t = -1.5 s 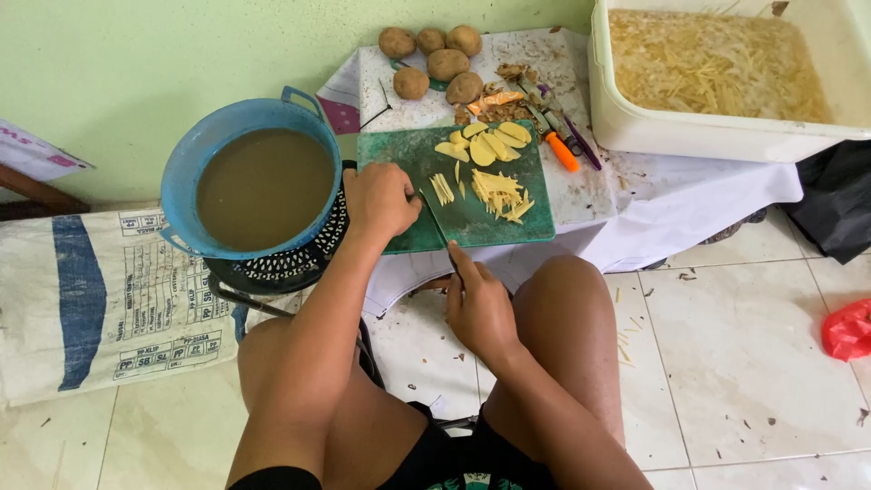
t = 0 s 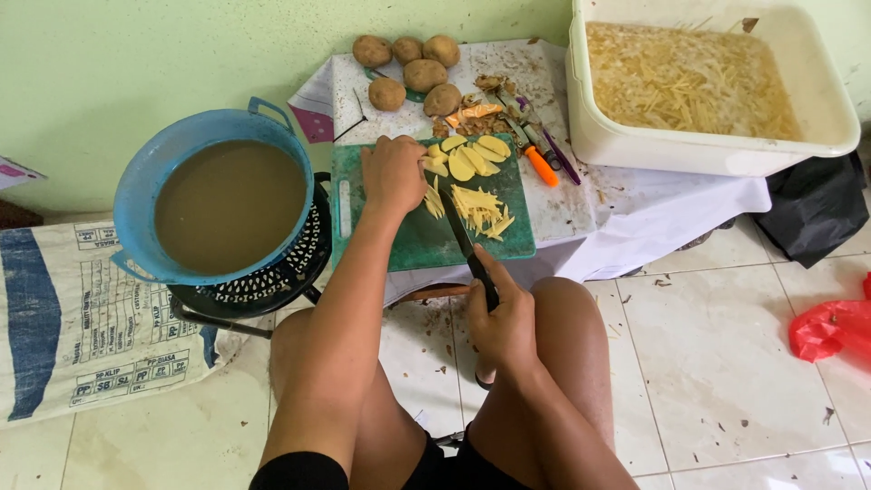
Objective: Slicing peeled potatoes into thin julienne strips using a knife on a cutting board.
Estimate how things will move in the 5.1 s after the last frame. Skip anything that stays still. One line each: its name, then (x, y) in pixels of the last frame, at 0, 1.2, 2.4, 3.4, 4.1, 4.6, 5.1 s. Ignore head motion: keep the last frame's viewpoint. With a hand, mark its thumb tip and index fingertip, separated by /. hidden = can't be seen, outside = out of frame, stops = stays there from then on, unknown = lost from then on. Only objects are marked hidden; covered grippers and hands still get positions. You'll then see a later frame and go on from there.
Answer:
black-handled kitchen knife: (465, 245) (465, 248) (430, 241) (425, 245) (423, 243) stops
peeled potato slice: (434, 165) (432, 167) (387, 193) (410, 233) stops
left hand: (422, 161)/(423, 163) (431, 167)/(423, 173) (378, 187)/(384, 186) (405, 231)/(408, 233) stops
right hand: (482, 290)/(473, 252) (478, 283)/(471, 246) (448, 273)/(439, 239) (439, 283)/(429, 248) (437, 287)/(426, 250) (436, 282)/(426, 245) (433, 277)/(425, 242)

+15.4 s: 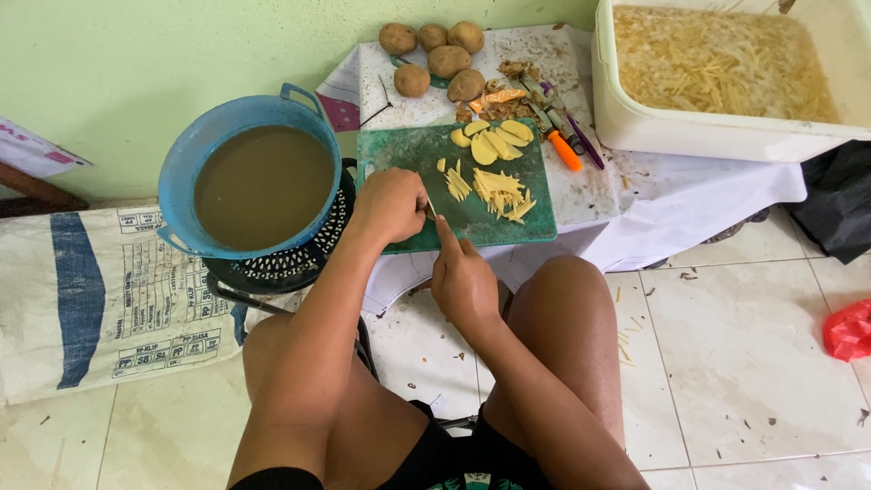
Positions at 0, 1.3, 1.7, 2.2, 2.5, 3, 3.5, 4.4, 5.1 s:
right hand: (447, 256)/(439, 219) (449, 261)/(442, 226) (452, 272)/(445, 237) (450, 265)/(443, 232) (449, 258)/(441, 225) (461, 261)/(456, 225) (448, 265)/(443, 228) (443, 259)/(441, 218) (450, 267)/(446, 231)

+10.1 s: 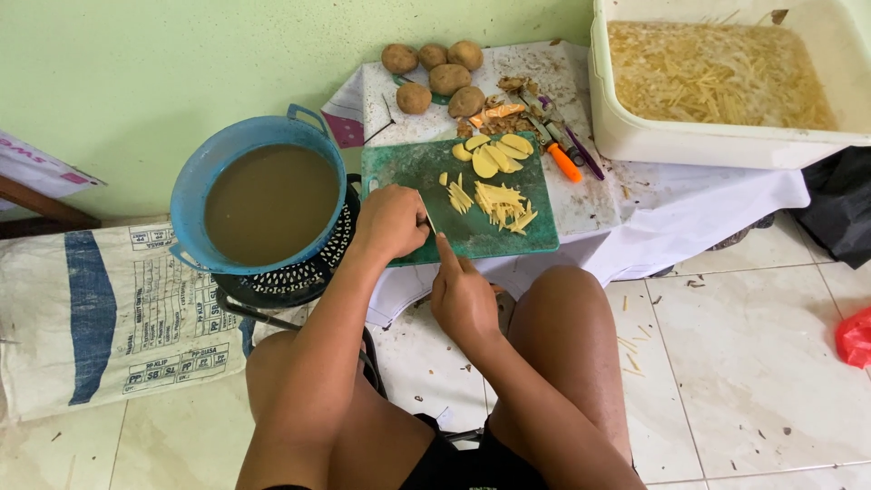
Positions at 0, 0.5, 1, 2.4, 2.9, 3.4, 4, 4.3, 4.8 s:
black-handled kitchen knife: (435, 233) (440, 244) (457, 234) (438, 240) (436, 236) (453, 240) (473, 236) (491, 230) (493, 229)
left hand: (421, 224)/(412, 239) (422, 222)/(416, 236) (423, 224)/(419, 234) (410, 217)/(408, 217) (414, 220)/(409, 226) (417, 219)/(412, 220) (414, 203)/(415, 197) (461, 223)/(466, 207) (467, 232)/(474, 210)
right hand: (446, 272)/(441, 236) (453, 285)/(447, 251) (466, 275)/(461, 241) (450, 281)/(442, 246) (448, 275)/(441, 240) (466, 280)/(459, 245) (486, 268)/(477, 234) (503, 262)/(495, 231) (504, 262)/(495, 232)

